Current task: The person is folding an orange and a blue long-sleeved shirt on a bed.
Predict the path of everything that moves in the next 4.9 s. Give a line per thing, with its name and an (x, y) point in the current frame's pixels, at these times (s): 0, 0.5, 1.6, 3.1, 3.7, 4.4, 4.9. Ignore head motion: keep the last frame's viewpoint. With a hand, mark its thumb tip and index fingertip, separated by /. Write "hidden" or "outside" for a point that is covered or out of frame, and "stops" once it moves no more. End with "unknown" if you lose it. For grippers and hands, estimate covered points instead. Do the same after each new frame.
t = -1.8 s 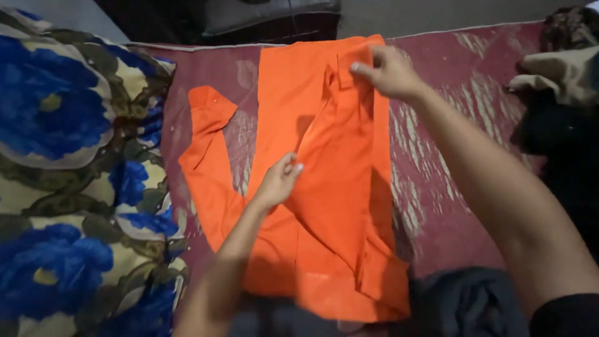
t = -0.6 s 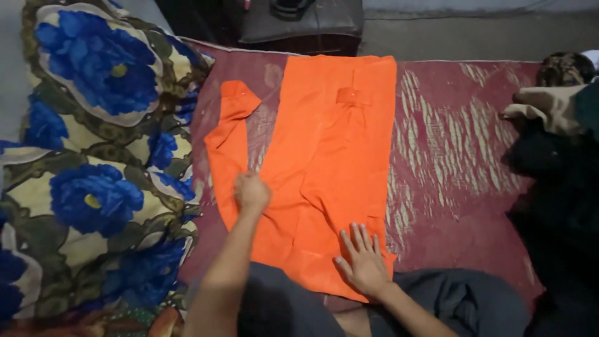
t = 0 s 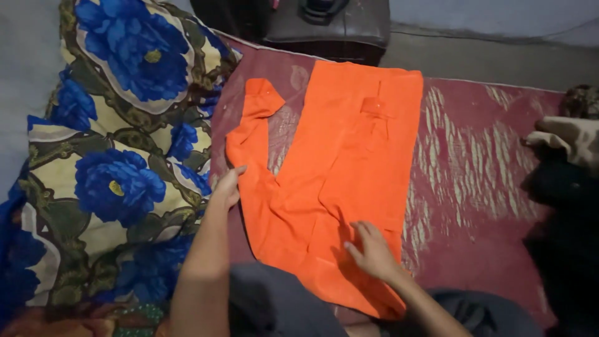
orange long-sleeved shirt: (335, 185) (337, 189) (339, 169) (354, 193) (354, 184) (350, 175) (354, 169)
left hand: (246, 165)/(250, 164) (226, 137)/(235, 132) (217, 95)/(203, 74) (304, 229)/(305, 214) (318, 188)/(318, 181) (343, 74)/(337, 58) (353, 153)/(352, 137)
right hand: (346, 246)/(353, 224) (285, 199)/(290, 180) (254, 202)/(259, 176) (531, 91)/(534, 73) (551, 173)/(562, 152) unknown

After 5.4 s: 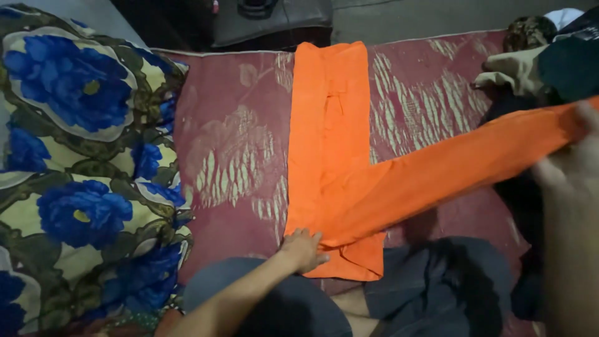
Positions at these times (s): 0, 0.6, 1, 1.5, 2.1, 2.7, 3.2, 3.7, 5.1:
orange long-sleeved shirt: (331, 167) (338, 156) (341, 148) (343, 153) (339, 152) (339, 159) (345, 167) (353, 192) (340, 152)
left hand: (328, 259)/(317, 234) (317, 251)/(303, 246) (315, 235)/(309, 229) (306, 235)/(296, 230) (289, 233)/(278, 214) (301, 244)/(309, 230) (308, 244)/(308, 241) (299, 218)/(309, 217) (318, 182)/(293, 159)
right hand: outside/(591, 111) (430, 5)/(445, 2) (335, 59)/(353, 48) (332, 121)/(337, 102) (354, 265)/(346, 226) (363, 255)/(350, 236) (402, 254)/(386, 243) (425, 227)/(400, 223) (336, 224)/(335, 192)

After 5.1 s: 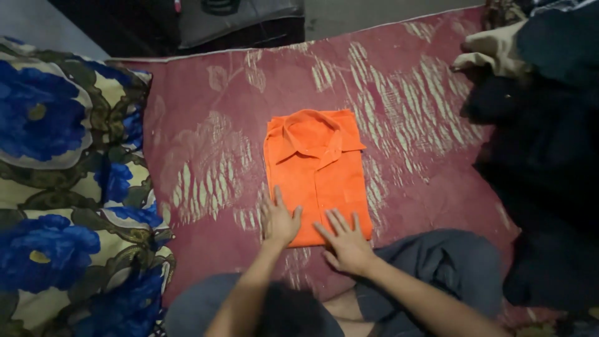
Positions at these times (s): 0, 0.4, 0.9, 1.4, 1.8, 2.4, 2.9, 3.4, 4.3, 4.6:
orange long-sleeved shirt: (316, 178) (312, 178) (459, 237) outside outside outside outside outside stops
black garment: (541, 168) (541, 168) (541, 168) (541, 168) (541, 168) (541, 168) (541, 168) (541, 168) (563, 160) (563, 164)
left hand: (301, 207)/(273, 186) (289, 216)/(280, 213) (412, 202)/(413, 193) outside outside outside/(497, 315) outside (551, 301)/(553, 283) (520, 276)/(514, 257) (530, 277)/(518, 262)
right hand: (323, 250)/(318, 217) (348, 212)/(355, 203) (558, 260)/(542, 237) outside outside outside outside outside (580, 142)/outside outside

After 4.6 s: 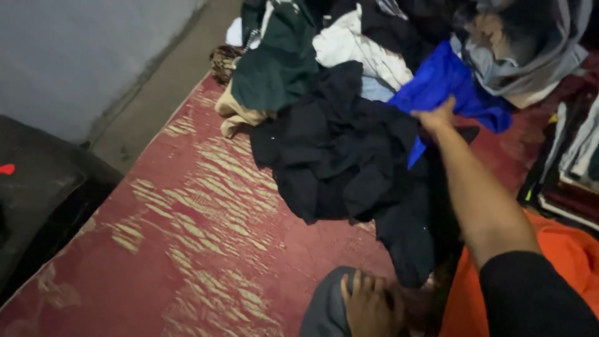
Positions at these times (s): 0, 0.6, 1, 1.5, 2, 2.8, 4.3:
blue long-sleeved shirt: (445, 91) (334, 232) outside outside outside outside outside
left hand: (396, 291)/(383, 280) (331, 294)/(327, 273) outside outside outside outside outside

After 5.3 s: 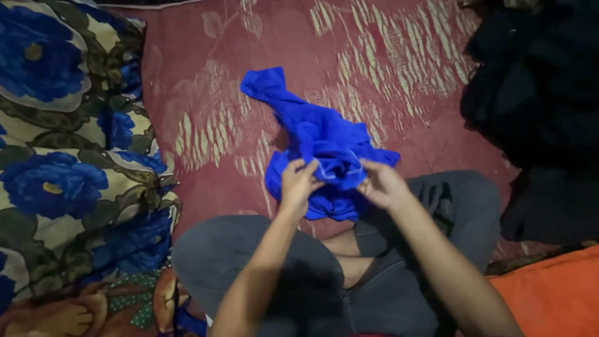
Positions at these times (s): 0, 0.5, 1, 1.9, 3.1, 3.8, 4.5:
left hand: (314, 160)/(313, 159) (334, 174)/(323, 171) (334, 187)/(329, 183) (350, 188)/(348, 184) (351, 193)/(351, 187) (344, 188)/(347, 185) (346, 187)/(344, 185)
right hand: (363, 157)/(356, 157) (358, 168)/(355, 159) (373, 172)/(374, 170) (362, 190)/(363, 185) (352, 192)/(354, 185) stops

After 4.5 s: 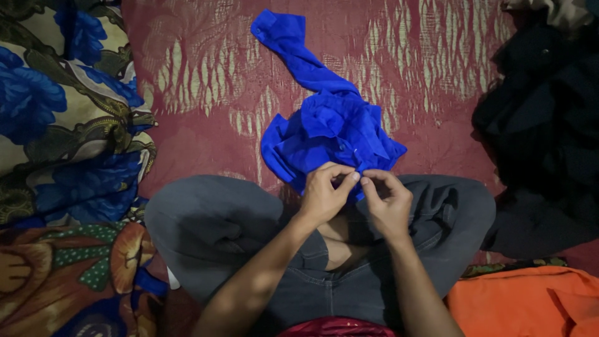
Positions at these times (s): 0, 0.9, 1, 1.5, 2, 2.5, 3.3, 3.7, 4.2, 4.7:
left hand: (356, 174)/(353, 171) (352, 175)/(352, 175) (353, 174)/(351, 174) (355, 174)/(353, 173) (354, 175)/(351, 174) (349, 175)/(350, 178) (353, 171)/(350, 171) (354, 171)/(351, 171) (367, 196)/(364, 191) (356, 168)/(350, 163)
right hand: (365, 178)/(367, 173) (361, 181)/(363, 174) (361, 181)/(363, 174) (366, 178)/(367, 174) (364, 177)/(366, 175) (357, 179)/(360, 176) (366, 174)/(365, 173) (366, 171)/(363, 172) (380, 163)/(380, 160) (378, 166)/(380, 162)

